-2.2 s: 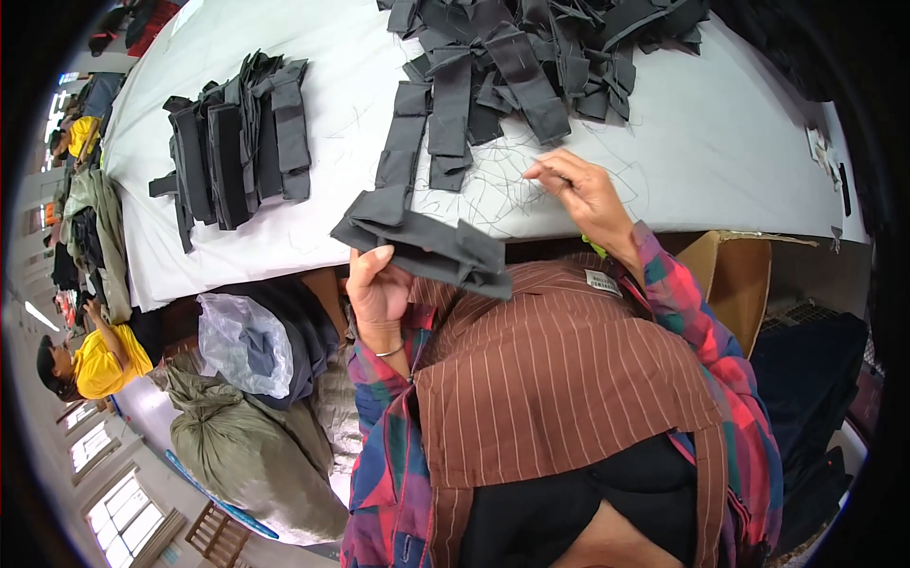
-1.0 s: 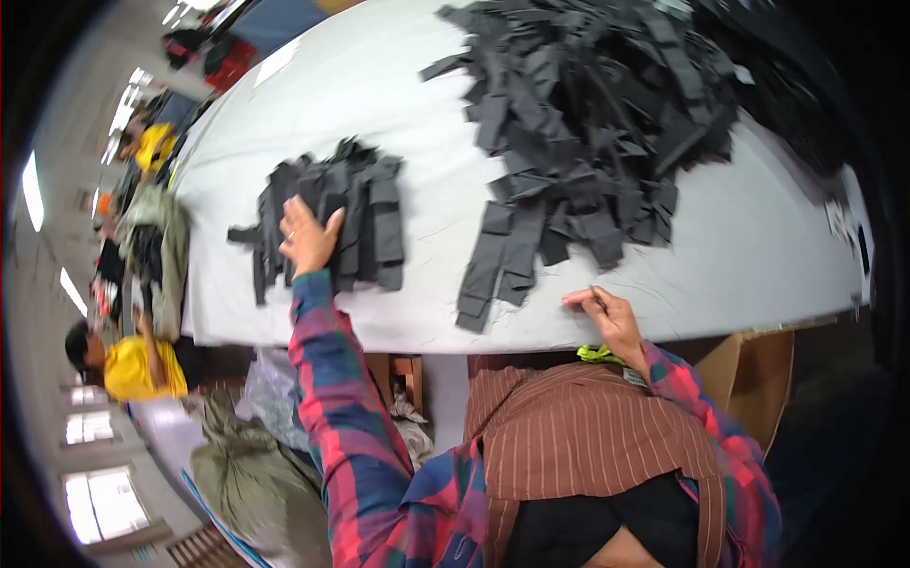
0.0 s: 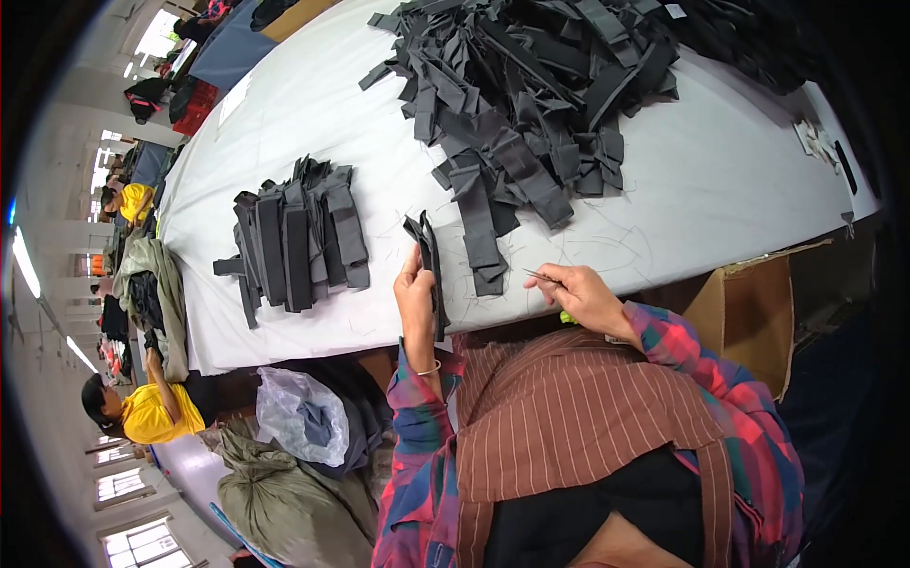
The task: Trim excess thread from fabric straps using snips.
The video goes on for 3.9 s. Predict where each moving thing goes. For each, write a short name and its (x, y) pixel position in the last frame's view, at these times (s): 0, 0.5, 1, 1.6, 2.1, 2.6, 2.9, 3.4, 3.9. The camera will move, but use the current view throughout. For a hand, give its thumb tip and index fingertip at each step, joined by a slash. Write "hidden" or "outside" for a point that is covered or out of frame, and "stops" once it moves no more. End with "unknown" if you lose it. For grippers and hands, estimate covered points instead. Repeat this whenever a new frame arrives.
dark gray fabric strap: (431, 273) (450, 293) (434, 297) (437, 306) (451, 310) (442, 312) (439, 313) (466, 313) (467, 315)
thread snips with green cord: (546, 277) (493, 253) (485, 259) (488, 260) (499, 250) (480, 256) (494, 267) (474, 278) (494, 263)
left hand: (430, 275)/(425, 243) (426, 284)/(456, 261) (402, 288)/(432, 264) (400, 292)/(437, 271) (419, 293)/(453, 273) (407, 297)/(444, 277) (406, 295)/(442, 280) (433, 290)/(475, 281) (437, 289)/(476, 280)
right hand: (538, 291)/(531, 287) (495, 263)/(484, 244) (485, 263)/(478, 249) (481, 270)/(476, 256) (493, 256)/(489, 243) (482, 258)/(477, 250) (489, 276)/(481, 259) (476, 284)/(472, 271) (481, 277)/(479, 267)

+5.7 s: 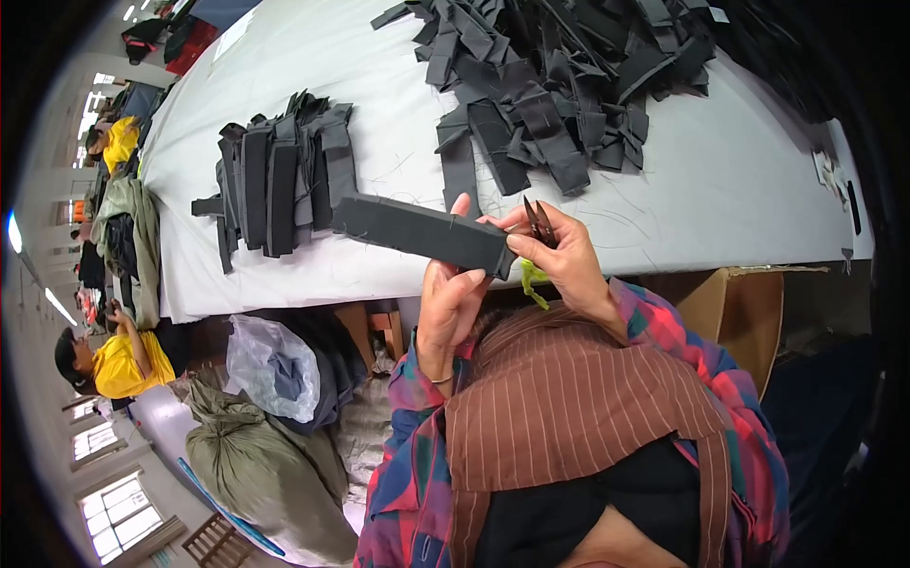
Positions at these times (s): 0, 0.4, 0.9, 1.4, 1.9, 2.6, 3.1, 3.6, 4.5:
dark gray fabric strap: (424, 233) (437, 221) (457, 223) (454, 220) (461, 228) (449, 219) (458, 222) (483, 242) (501, 255)
thread snips with green cord: (540, 224) (539, 236) (510, 246) (520, 228) (501, 273) (490, 273) (485, 278) (508, 263) (551, 194)
left hand: (482, 270)/(459, 204) (474, 266)/(463, 207) (430, 250)/(488, 227) (445, 253)/(477, 222) (433, 248)/(487, 239) (418, 244)/(472, 215) (430, 242)/(485, 239) (449, 244)/(503, 253) (491, 288)/(491, 267)
right hand: (510, 236)/(501, 224) (513, 240)/(506, 224) (497, 270)/(479, 234) (522, 233)/(520, 222) (503, 285)/(476, 246) (496, 280)/(485, 259) (495, 280)/(493, 267) (508, 281)/(484, 235) (524, 213)/(519, 226)

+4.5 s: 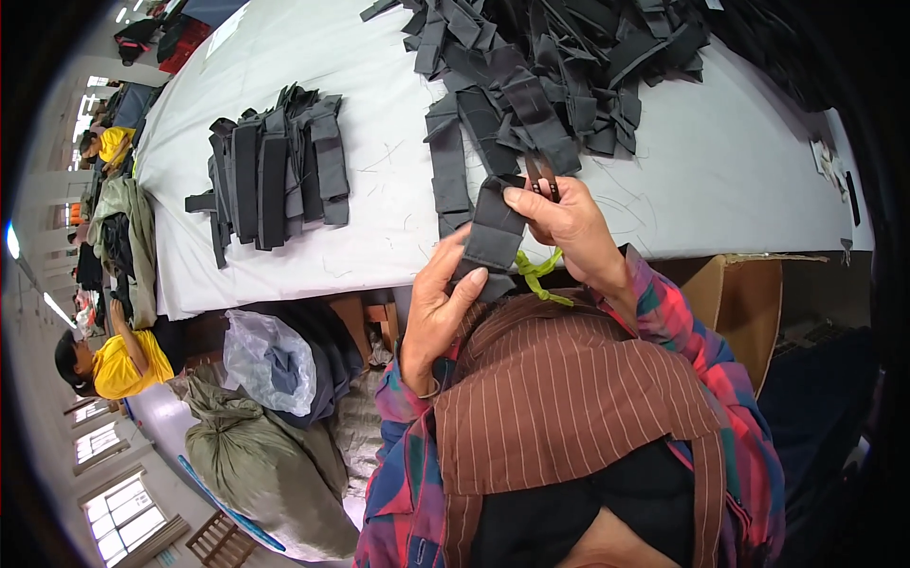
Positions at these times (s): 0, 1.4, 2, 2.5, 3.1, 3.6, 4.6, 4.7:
dark gray fabric strap: (492, 240) (485, 257) (485, 244) (485, 240) (463, 206) (484, 215) (463, 214) (462, 217)
thread snips with green cord: (542, 177) (516, 253) (501, 241) (501, 240) (524, 234) (533, 247) (519, 208) (523, 211)
left hand: (481, 273)/(482, 253) (482, 269)/(485, 256) (484, 269)/(474, 259) (482, 269)/(474, 259) (482, 265)/(456, 219) (494, 267)/(485, 213) (499, 250)/(492, 219) (485, 242)/(477, 213)
right hand: (514, 197)/(510, 210) (524, 257)/(526, 244) (510, 248)/(510, 233) (510, 245)/(513, 233) (516, 250)/(512, 224) (522, 261)/(518, 239) (502, 223)/(494, 218) (508, 224)/(500, 212)

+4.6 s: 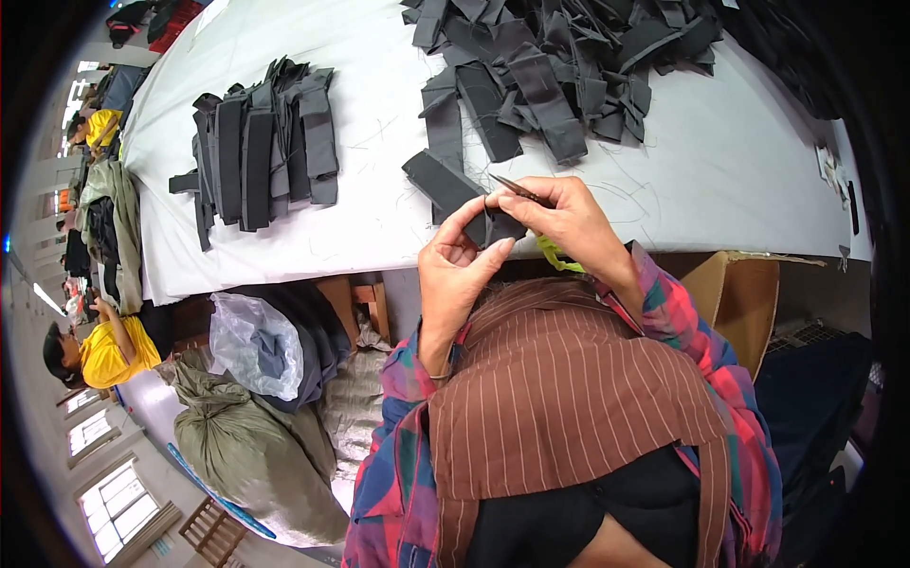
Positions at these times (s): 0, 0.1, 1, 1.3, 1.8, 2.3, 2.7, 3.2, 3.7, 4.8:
dark gray fabric strap: (461, 196) (460, 198) (450, 203) (450, 203) (452, 210) (468, 225) (497, 250) (483, 261) stops
thread snips with green cord: (522, 192) (526, 195) (547, 218) (539, 214) (533, 225) (543, 241) (539, 192) (521, 186) (508, 194) (496, 194)
left hand: (498, 235)/(491, 201) (483, 226)/(475, 195) (465, 225)/(458, 195) (463, 227)/(458, 196) (461, 227)/(456, 196) (472, 232)/(471, 194) (491, 215)/(490, 175) (460, 206)/(478, 188) (465, 204)/(477, 199) (480, 210)/(478, 199)
right hand: (503, 207)/(493, 201) (509, 208)/(501, 194) (538, 226)/(539, 216) (528, 225)/(528, 218) (529, 238)/(532, 221) (528, 243)/(511, 228) (515, 199)/(510, 203) (525, 199)/(515, 173) (517, 205)/(509, 181) (512, 202)/(506, 189)

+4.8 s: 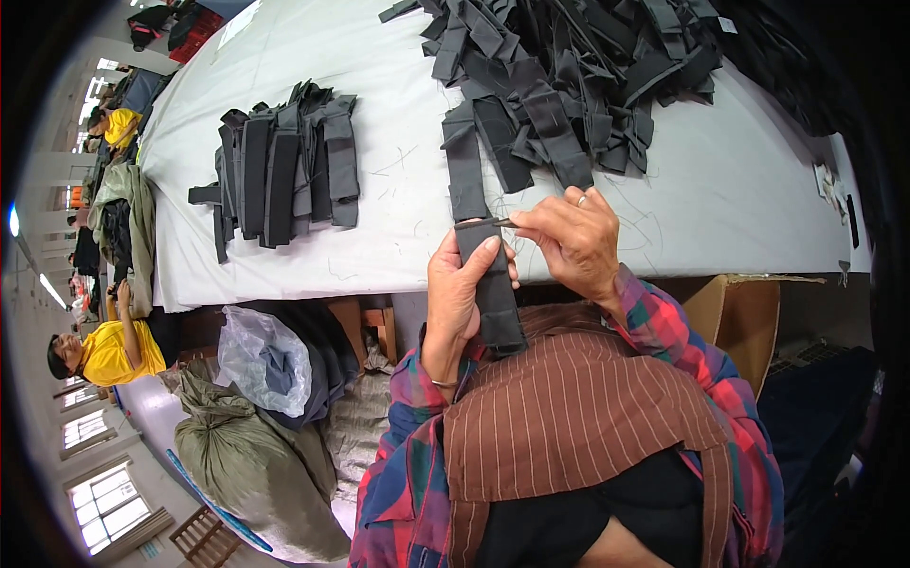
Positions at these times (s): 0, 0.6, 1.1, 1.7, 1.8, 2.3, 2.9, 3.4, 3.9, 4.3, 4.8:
dark gray fabric strap: (493, 287) (499, 285) (497, 288) (496, 272) (495, 274) (479, 267) (481, 274) (484, 275) (475, 279) stops
thread snips with green cord: (509, 223) (493, 223) (493, 224) (507, 185) (507, 188) (519, 202) (506, 242) (519, 263) (506, 247) (505, 252) (521, 236)
left hand: (494, 238)/(493, 227) (499, 240)/(499, 223) (496, 238)/(493, 217) (455, 210)/(492, 202) (468, 216)/(493, 212) (449, 214)/(462, 200) (444, 220)/(469, 217) (448, 224)/(481, 231) (432, 225)/(471, 224) stops
right hand: (524, 231)/(519, 218) (512, 225)/(502, 213) (511, 223)/(503, 216) (492, 197)/(492, 194) (488, 192)/(488, 192) (504, 214)/(504, 190) (505, 249)/(499, 231) (502, 272)/(487, 253) (514, 257)/(503, 231) (513, 263)/(506, 240) (514, 248)/(511, 231)

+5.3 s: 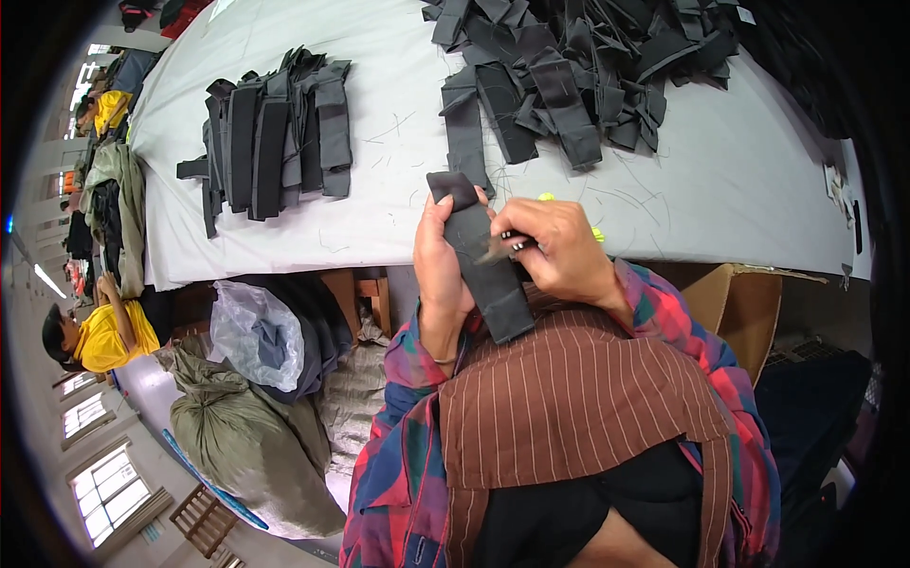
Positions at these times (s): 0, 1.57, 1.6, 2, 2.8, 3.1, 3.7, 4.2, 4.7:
dark gray fabric strap: (482, 258) (493, 248) (497, 248) (513, 239) (467, 206) (485, 207) (495, 228) (491, 254) (512, 267)
thread snips with green cord: (505, 246) (519, 197) (530, 189) (555, 181) (570, 194) (590, 181) (552, 213) (550, 238) (573, 245)
left hand: (443, 201)/(470, 191) (449, 191)/(492, 184) (452, 192)/(494, 184) (486, 236)/(530, 217) (462, 232)/(469, 196) (477, 246)/(460, 189) (490, 258)/(476, 198) unknown
right hand: (521, 228)/(510, 223) (498, 215)/(499, 190) (500, 206)/(501, 179) (516, 191)/(511, 181) (532, 218)/(528, 188) (558, 210)/(559, 218) (528, 225)/(509, 215) (521, 241)/(522, 224) (556, 256)/(537, 252)

